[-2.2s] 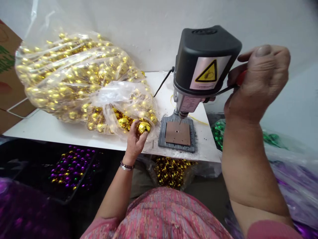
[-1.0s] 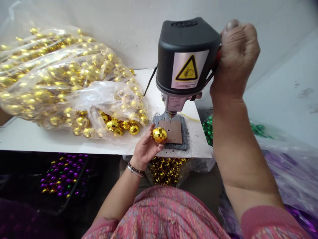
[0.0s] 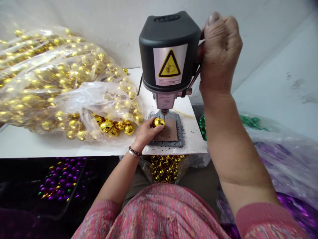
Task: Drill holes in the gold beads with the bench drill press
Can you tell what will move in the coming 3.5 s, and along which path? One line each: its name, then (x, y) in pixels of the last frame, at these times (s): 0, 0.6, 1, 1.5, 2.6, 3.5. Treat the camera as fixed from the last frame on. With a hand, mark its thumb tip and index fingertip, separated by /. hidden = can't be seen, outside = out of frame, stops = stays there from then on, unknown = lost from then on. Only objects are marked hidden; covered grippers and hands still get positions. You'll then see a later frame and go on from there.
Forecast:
drill press lever with red knob: (195, 76) (195, 77) (199, 85) (190, 100) (196, 88) (193, 91)
gold faceted bead: (159, 123) (165, 125) (166, 126) (166, 125) (164, 131) hidden
left hand: (163, 126)/(160, 119) (168, 132)/(166, 118) (168, 132)/(166, 119) (168, 132)/(166, 120) (166, 139)/(163, 125) (133, 140)/(127, 131)
right hand: (213, 11)/(208, 38) (207, 7)/(205, 38) (215, 50)/(209, 29) (202, 98)/(192, 92) (212, 44)/(204, 52) (211, 52)/(200, 63)

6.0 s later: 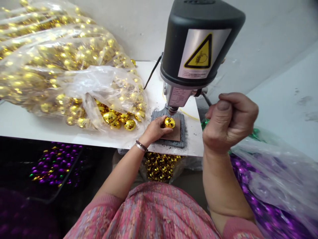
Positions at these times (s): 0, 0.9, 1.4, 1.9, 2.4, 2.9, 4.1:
drill press lever with red knob: (207, 100) (220, 80) (218, 81) (218, 81) (218, 83) (219, 79) hidden
gold faceted bead: (169, 123) (168, 127) (163, 175) hidden hidden hidden hidden
gold faceted bead: hidden hidden hidden hidden (142, 129) (163, 124) (169, 124)
left hand: (170, 130)/(170, 119) (169, 135)/(169, 121) (139, 123)/(140, 119) (139, 122)/(140, 114) (143, 133)/(139, 125) (164, 130)/(162, 119) (168, 131)/(170, 118)
right hand: (217, 107)/(216, 97) (262, 17)/(243, 27) (250, 23)/(241, 35) (255, 22)/(237, 38) (259, 21)/(237, 38) (251, 8)/(239, 27) unknown

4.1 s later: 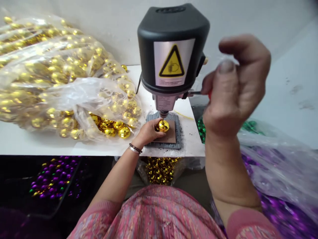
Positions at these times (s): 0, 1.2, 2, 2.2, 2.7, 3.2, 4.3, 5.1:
drill press lever with red knob: hidden (191, 103) (200, 83) (201, 82) (199, 84) (197, 79) (197, 93) (191, 104)
gold faceted bead: (163, 126) (164, 127) (162, 171) hidden hidden hidden hidden hidden
gold faceted bead: (124, 133) (124, 133) (124, 133) (124, 134) (136, 136) (154, 125) (163, 126) (164, 126)
left hand: (164, 134)/(164, 120) (165, 134)/(165, 124) (151, 156)/(150, 143) (127, 136)/(123, 129) (139, 141)/(134, 129) (157, 124)/(154, 124) (165, 133)/(161, 119) (165, 133)/(162, 120)

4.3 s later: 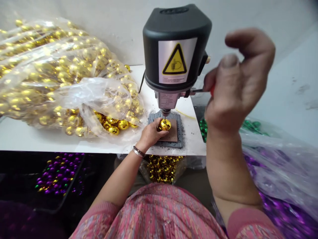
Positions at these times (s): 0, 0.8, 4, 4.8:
drill press lever with red knob: (200, 90) (194, 102) (201, 84) (199, 78)
gold faceted bead: hidden hidden (130, 129) (159, 123)
left hand: (166, 132)/(163, 118) (167, 132)/(164, 118) (131, 130)/(130, 124) (162, 127)/(159, 121)
right hand: (226, 68)/(219, 48) (203, 110)/(203, 104) (225, 30)/(216, 47) (211, 7)/(217, 24)

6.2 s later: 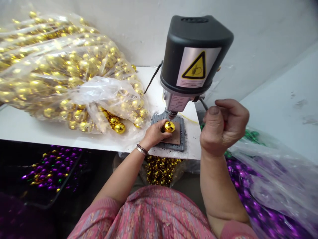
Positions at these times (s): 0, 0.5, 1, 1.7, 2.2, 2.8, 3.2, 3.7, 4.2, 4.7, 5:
drill press lever with red knob: (204, 105) (203, 106) (211, 95) (210, 97) (213, 93) (208, 85) (207, 86) (217, 90) (205, 105) (201, 106) (208, 100)
gold faceted bead: hidden hidden hidden hidden (149, 132) (162, 125) (166, 126) (168, 127) stops
left hand: (170, 135)/(170, 120) (171, 135)/(170, 121) (170, 137)/(168, 126) (141, 127)/(137, 122) (152, 138)/(147, 123) (165, 129)/(162, 120) (167, 132)/(167, 120) (169, 134)/(168, 120) (170, 134)/(170, 121) stops
right hand: (211, 110)/(213, 103) (209, 115)/(212, 111) (241, 60)/(235, 60) (237, 65)/(230, 65) (239, 54)/(230, 55) (227, 25)/(228, 37) (229, 22)/(232, 38) (243, 46)/(235, 37) (210, 111)/(211, 100) (206, 117)/(207, 112) (240, 81)/(232, 76)

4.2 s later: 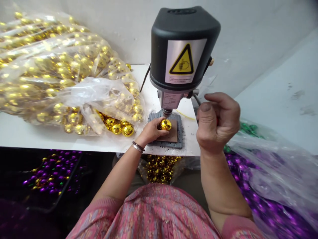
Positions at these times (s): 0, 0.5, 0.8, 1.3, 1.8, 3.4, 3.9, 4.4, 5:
drill press lever with red knob: (197, 101) (195, 103) (200, 95) (203, 89) (203, 90) (201, 81) (198, 99) (196, 102) (201, 92)
gold faceted bead: (166, 125) (166, 125) (166, 126) (161, 174) hidden hidden hidden hidden hidden
gold faceted bead: (128, 130) (128, 130) (128, 130) (128, 130) (132, 130) (165, 124) (166, 125) stops
left hand: (167, 132)/(167, 119) (167, 132)/(168, 122) (167, 133)/(167, 120) (155, 151)/(154, 139) (138, 135)/(132, 124) (167, 132)/(167, 119) (167, 132)/(168, 121) (167, 132)/(168, 122) (166, 134)/(167, 120)
right hand: (202, 107)/(203, 95) (199, 114)/(200, 109) (230, 74)/(222, 70) (232, 41)/(221, 48) (231, 43)/(219, 53) (222, 10)/(214, 28) (207, 97)/(209, 86) (205, 110)/(206, 105) (235, 56)/(224, 56)

